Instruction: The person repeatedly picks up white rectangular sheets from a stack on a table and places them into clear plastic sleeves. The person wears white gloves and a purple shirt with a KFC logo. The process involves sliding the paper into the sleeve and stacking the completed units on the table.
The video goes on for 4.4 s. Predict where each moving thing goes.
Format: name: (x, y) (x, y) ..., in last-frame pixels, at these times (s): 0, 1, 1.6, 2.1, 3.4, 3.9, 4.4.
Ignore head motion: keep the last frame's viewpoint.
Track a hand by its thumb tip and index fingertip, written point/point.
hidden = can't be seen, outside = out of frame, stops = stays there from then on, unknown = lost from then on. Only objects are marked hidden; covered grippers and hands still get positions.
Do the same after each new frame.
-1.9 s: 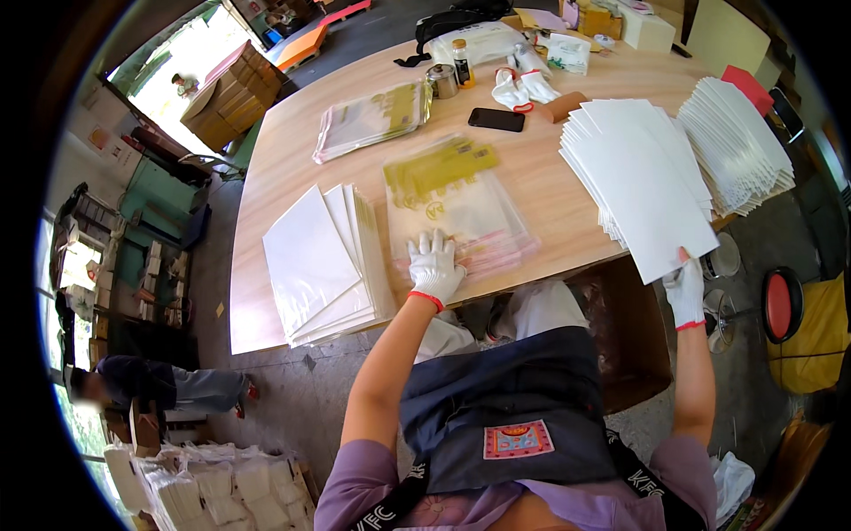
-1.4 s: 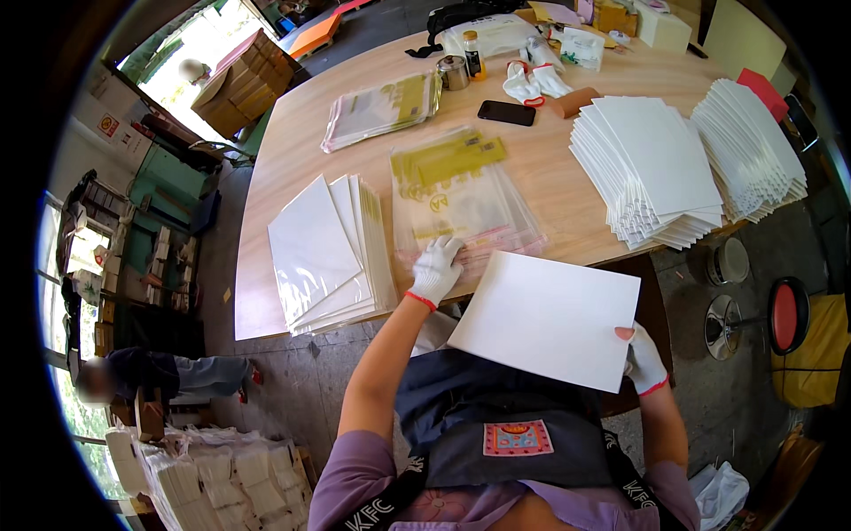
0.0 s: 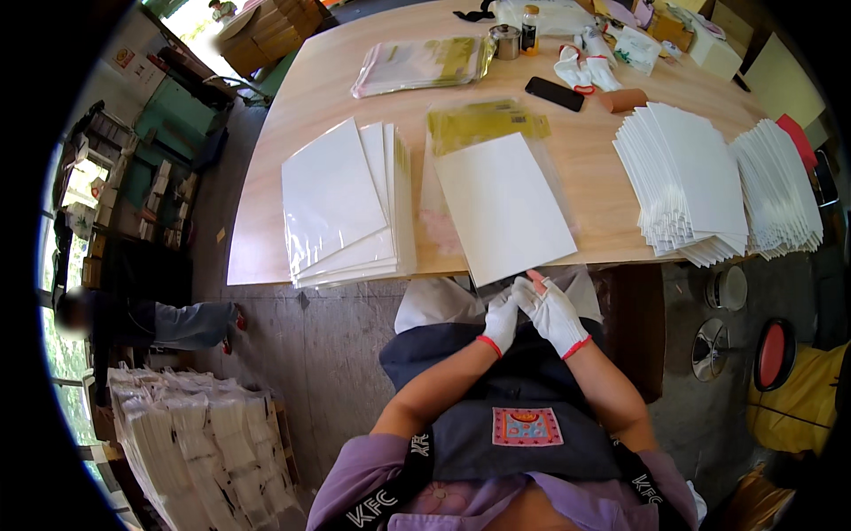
white rectangular sheet: (505, 207) (501, 215) (495, 223) (461, 189) (346, 207) stops
clear plastic sleeve with yellow header: (499, 196) (498, 204) (492, 212) (459, 181) (345, 204) stops
left hand: (515, 294)/(520, 287) (460, 308)/(458, 299) (458, 293)/(450, 287) (422, 288)/(413, 266) (337, 300)/(308, 251) (324, 229)/(311, 216) (307, 226)/(285, 202)
right hand: (546, 276)/(528, 270) (644, 340)/(649, 341) (557, 269)/(569, 270) (541, 260)/(541, 268) (383, 126)/(391, 117) (386, 157)/(411, 133) (557, 187)/(559, 168)

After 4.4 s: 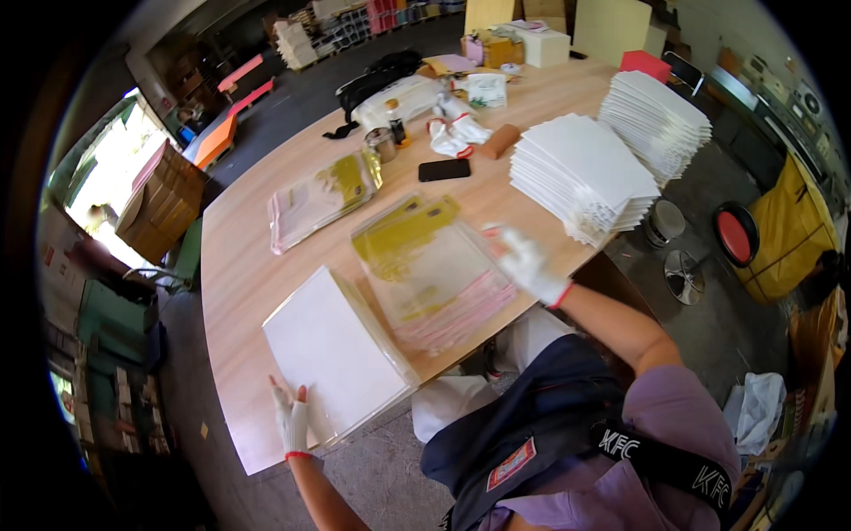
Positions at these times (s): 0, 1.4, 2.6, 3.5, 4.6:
white rectangular sheet: (596, 159) (590, 189) (535, 318) (461, 284) (463, 288)
clear plastic sleeve with yellow header: (429, 269) (432, 268) (446, 281) (454, 278) (456, 280)
left hand: (297, 391)/(266, 376) (435, 316)/(433, 304) (473, 332)/(448, 318) (491, 360)/(494, 357) (481, 369)/(480, 362)
right hand: (495, 250)/(488, 234) (640, 209)/(636, 207) (599, 313)/(588, 313) (514, 350)/(507, 352) (556, 326)/(554, 310)

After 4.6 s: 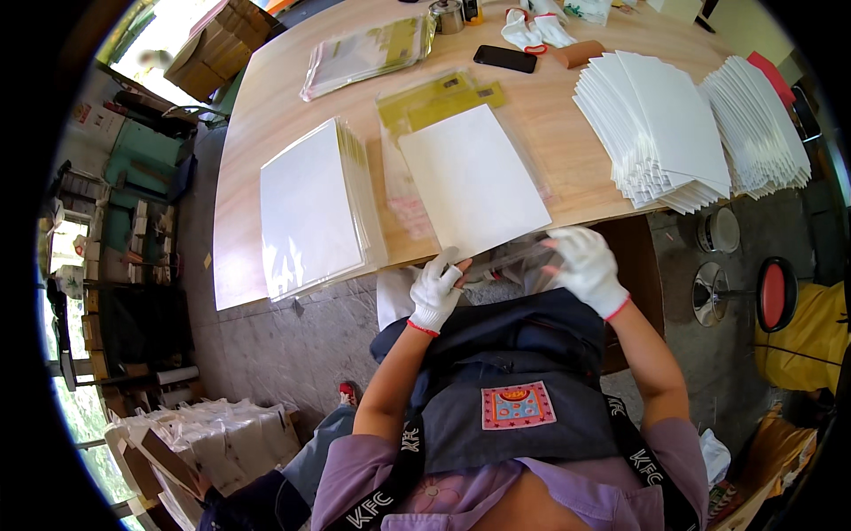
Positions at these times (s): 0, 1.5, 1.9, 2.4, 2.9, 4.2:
white rectangular sheet: (475, 182) (294, 181) (310, 209) stops
white rectangular sheet: (675, 118) (675, 118) (675, 118) (682, 121) (682, 140) (545, 232)
clear plastic sleeve with yellow header: (469, 171) (293, 175) (310, 206) stops
left hand: (461, 273)/(461, 266) (266, 269)/(249, 244) (273, 290)/(250, 281) (473, 252)/(473, 223) (462, 209)/(460, 187) (440, 206)/(456, 190)
right hand: (554, 266)/(560, 248) (378, 211)/(374, 212) (441, 201)/(443, 200) (665, 173)/(675, 167) (672, 220)/(681, 221) (610, 268)/(599, 254)

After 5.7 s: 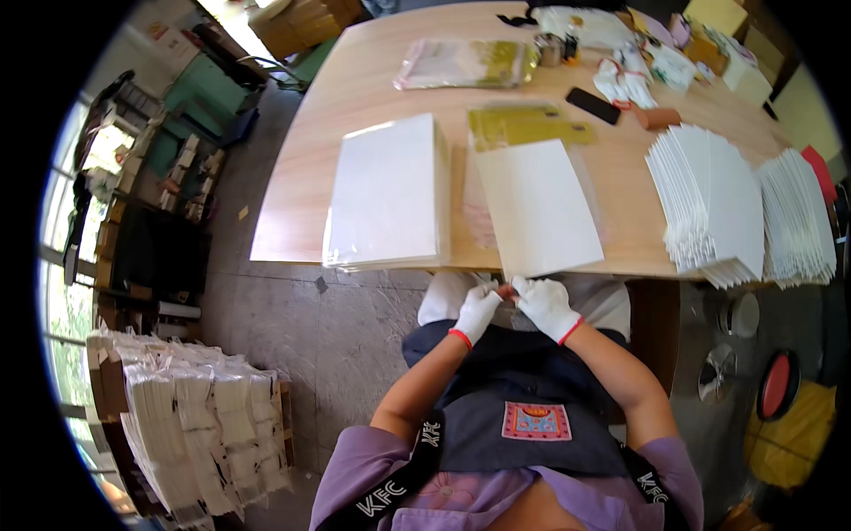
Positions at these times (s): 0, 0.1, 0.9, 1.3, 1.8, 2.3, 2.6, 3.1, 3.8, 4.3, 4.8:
white rectangular sheet: (541, 208) (539, 209) (535, 215) (530, 225) (459, 195) (381, 189) stops
white rectangular sheet: (726, 196) (726, 196) (726, 196) (726, 196) (726, 196) (726, 196) (735, 201) (722, 208) (706, 227) (602, 297) (602, 276)
clear plastic sleeve with yellow header: (536, 196) (534, 197) (533, 203) (527, 212) (459, 188) (381, 186) stops
left hand: (502, 289)/(507, 292) (500, 288)/(504, 290) (499, 295)/(501, 291) (486, 285)/(480, 279) (402, 262)/(397, 241) (322, 274)/(307, 252) (376, 306)/(371, 286) (519, 253)/(524, 233) (525, 236)/(531, 219) (520, 231)/(528, 218) (523, 238)/(541, 228)
right hand: (515, 298)/(522, 292) (511, 294)/(516, 287) (605, 305)/(614, 296) (586, 275)/(599, 279) (530, 257)/(530, 265) (507, 231)/(506, 234) (701, 237)/(715, 234) (701, 267)/(709, 264) (731, 285)/(729, 275) (656, 329)/(652, 314) (641, 322)/(634, 314)

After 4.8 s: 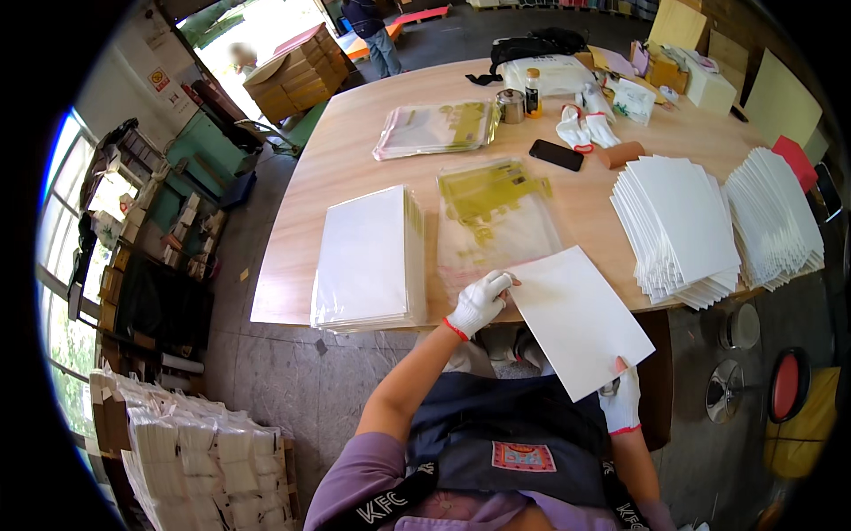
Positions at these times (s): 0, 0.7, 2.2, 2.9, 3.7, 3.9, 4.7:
white rectangular sheet: (580, 320) (531, 280) (513, 269) (510, 276) (407, 258) (364, 256) (364, 256)
clear plastic sleeve with yellow header: (497, 231) (519, 253) (508, 260) (507, 265) (406, 252) (364, 253) (365, 253)
left hand: (496, 293)/(511, 282) (535, 348)/(538, 338) (466, 341)/(473, 346) (475, 350)/(471, 349) (353, 320)/(348, 302) (313, 311)/(310, 295) (483, 304)/(486, 284)
right hand: (620, 358)/(614, 351) (567, 339)/(556, 333) (483, 356)/(484, 346) (581, 350)/(581, 333) (481, 311)/(479, 314) (413, 298)/(419, 306) (700, 273)/(698, 284)

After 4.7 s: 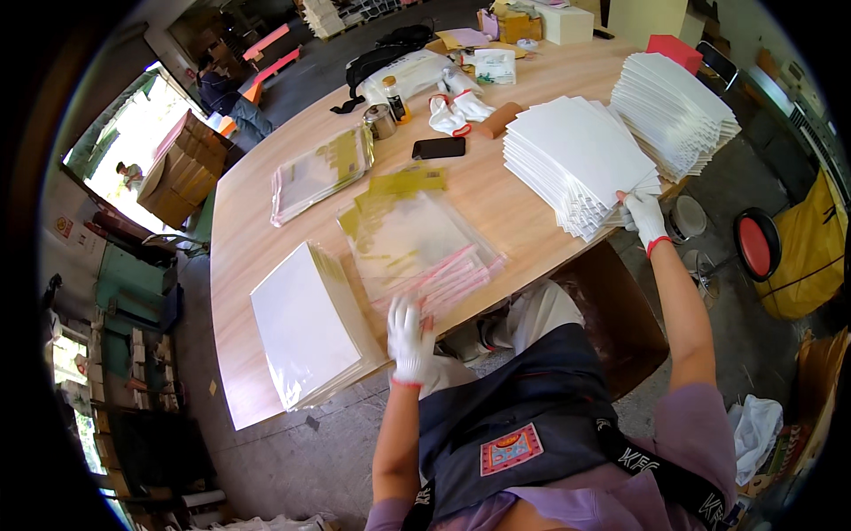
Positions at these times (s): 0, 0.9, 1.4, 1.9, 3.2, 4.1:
white rectangular sheet: (596, 147) (530, 314) (523, 301) (508, 293) (499, 315) (469, 288)
clear plastic sleeve with yellow header: (416, 250) (415, 245) (410, 246) (411, 246) (410, 261) (449, 272)
left hand: (428, 319)/(421, 300) (425, 303)/(420, 286) (413, 307)/(415, 294) (413, 310)/(420, 291) (441, 328)/(440, 318) (480, 350)/(485, 342)
right hand: (620, 192)/(622, 204) (608, 299)/(585, 299) (586, 313)/(570, 307) (570, 313)/(556, 305) (551, 350)/(547, 348) (507, 336)/(501, 334)

